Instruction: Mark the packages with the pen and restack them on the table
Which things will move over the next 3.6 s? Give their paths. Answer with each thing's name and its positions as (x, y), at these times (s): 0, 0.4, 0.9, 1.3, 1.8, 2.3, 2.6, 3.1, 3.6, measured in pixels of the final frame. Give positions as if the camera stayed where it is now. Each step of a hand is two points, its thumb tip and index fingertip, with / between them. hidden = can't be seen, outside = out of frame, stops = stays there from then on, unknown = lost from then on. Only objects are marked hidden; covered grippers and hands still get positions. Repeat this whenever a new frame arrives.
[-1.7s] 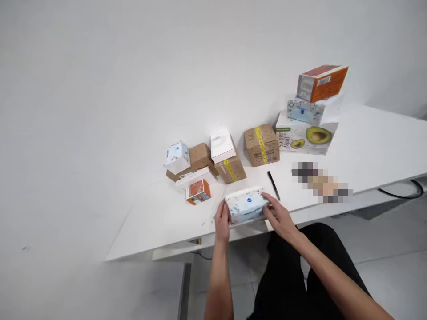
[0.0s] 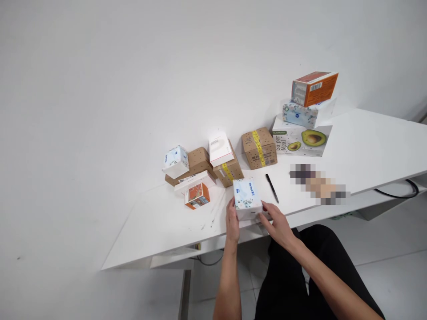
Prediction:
black pen: (272, 188) (272, 188) (271, 184) (278, 172) (273, 169) (258, 171) (257, 172) (274, 166) (275, 181)
left hand: (232, 205)/(235, 196) (234, 209)/(233, 198) (245, 208)/(241, 198) (261, 201)/(258, 189) (261, 199)/(257, 190) stops
right hand: (261, 213)/(258, 200) (263, 205)/(257, 192) (272, 190)/(277, 189) (277, 179)/(281, 185) (251, 173)/(251, 177) (245, 177)/(247, 184) (245, 178)/(247, 184) (256, 169)/(256, 175) (275, 189)/(278, 188)

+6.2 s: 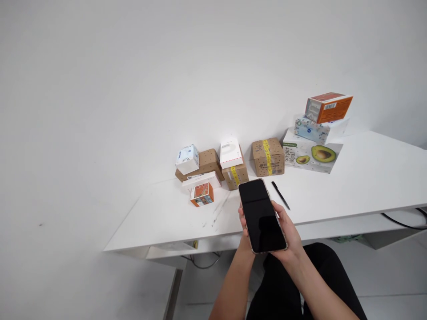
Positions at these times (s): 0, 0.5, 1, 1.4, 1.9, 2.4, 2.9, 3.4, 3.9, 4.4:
white and blue floral tissue pack: hidden hidden hidden (258, 198) (258, 201) (222, 160) (222, 144) stops
smartphone with picture case: (262, 216) (263, 214) (282, 210) (322, 191) (331, 199) stops
dotted brown cardboard box with yellow tape: (268, 157) (268, 157) (268, 157) (268, 157) (268, 157) (268, 157) (268, 157) (268, 155) (270, 159) (251, 208)
right hand: (267, 202)/(247, 203) (268, 200)/(247, 198) (288, 197)/(267, 195) (317, 196)/(322, 188) (310, 198)/(313, 191) (300, 196)/(297, 197) (299, 197)/(295, 198) (300, 196)/(296, 197) stops

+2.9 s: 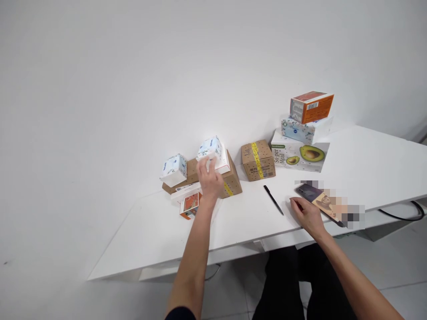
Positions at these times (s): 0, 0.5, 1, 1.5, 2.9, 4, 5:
black pen: (274, 200) (274, 200) (274, 200) (274, 200) (273, 197) (285, 195) (276, 195)
dotted brown cardboard box with yellow tape: (258, 160) (258, 158) (259, 165) (244, 220) (241, 213) (249, 198) (248, 198)
left hand: (217, 174)/(218, 159) (276, 157)/(260, 149) (266, 159)/(258, 154) (213, 206)/(221, 203) (232, 220)/(235, 214) (235, 216)/(240, 207) (240, 224)/(232, 204)
right hand: (292, 202)/(289, 202) (293, 200)/(290, 201) (294, 200)/(291, 201) (296, 201)/(293, 203) (279, 202)/(279, 203) (288, 200)/(285, 198) (278, 199)/(271, 198)

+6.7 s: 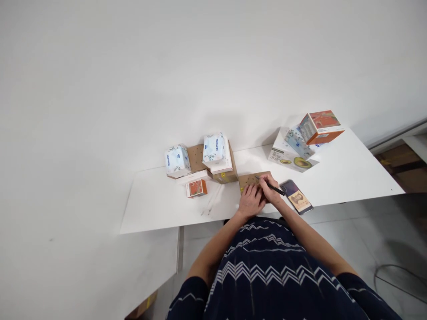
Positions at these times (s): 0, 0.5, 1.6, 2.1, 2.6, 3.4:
black pen: (271, 187) (271, 183) (267, 181) (267, 180) (293, 175) hidden
left hand: (265, 199)/(263, 187) (260, 194)/(261, 189) (258, 192)/(261, 186) stops
right hand: (261, 179)/(258, 179) (259, 176)/(257, 176) (258, 172)/(257, 179) (257, 171)/(257, 178) (280, 169)/(277, 171) (286, 195)/(293, 188)

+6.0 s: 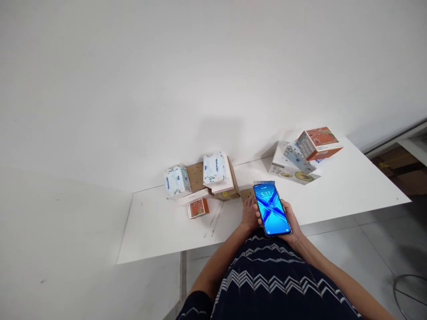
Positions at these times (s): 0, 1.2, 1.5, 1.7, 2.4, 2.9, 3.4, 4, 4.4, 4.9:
smartphone with picture case: (272, 209) (303, 208) (303, 206) (303, 204) (306, 209) stops
dotted brown cardboard box with yellow tape: (250, 197) (263, 203) (260, 197) (253, 180) (250, 168) stops
larger orange printed carton: (319, 144) (319, 144) (319, 144) (319, 144) (317, 144) (282, 184) (269, 199) (262, 203) (267, 212) (259, 215)
left hand: (264, 209)/(265, 202) (271, 217)/(268, 204) (263, 214)/(270, 196) (257, 194)/(262, 179) (259, 187)/(263, 172) (267, 197)/(261, 182) (267, 201)/(257, 183) (265, 214)/(265, 202) (257, 208)/(256, 197) (255, 213)/(258, 200)
right hand: (276, 200)/(259, 199) (299, 210)/(303, 202) (297, 208)/(302, 200) (296, 206)/(301, 199) (308, 152)/(329, 136) (299, 188)/(292, 185) (279, 205)/(275, 196) (276, 202)/(269, 198) (277, 212)/(272, 205) (269, 214)/(263, 206)

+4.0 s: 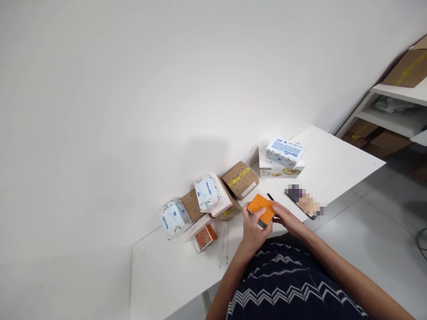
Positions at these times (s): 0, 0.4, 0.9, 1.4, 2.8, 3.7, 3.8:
black pen: (271, 197) (271, 197) (271, 197) (271, 197) (274, 202) (278, 206) (278, 205)
larger orange printed carton: (262, 211) (270, 217) (264, 224) (262, 214) (256, 212) (256, 209) (256, 208)
left hand: (268, 221)/(264, 209) (259, 218)/(255, 207) (259, 223)/(258, 208) (257, 213)/(252, 202) (253, 214)/(246, 202) (252, 207)/(246, 199) (251, 207)/(245, 199)
right hand: (273, 206)/(266, 203) (278, 215)/(272, 210) (272, 220)/(264, 213) (267, 212)/(265, 201) (280, 208)/(277, 206) (268, 203)/(262, 202) (268, 201)/(262, 202)

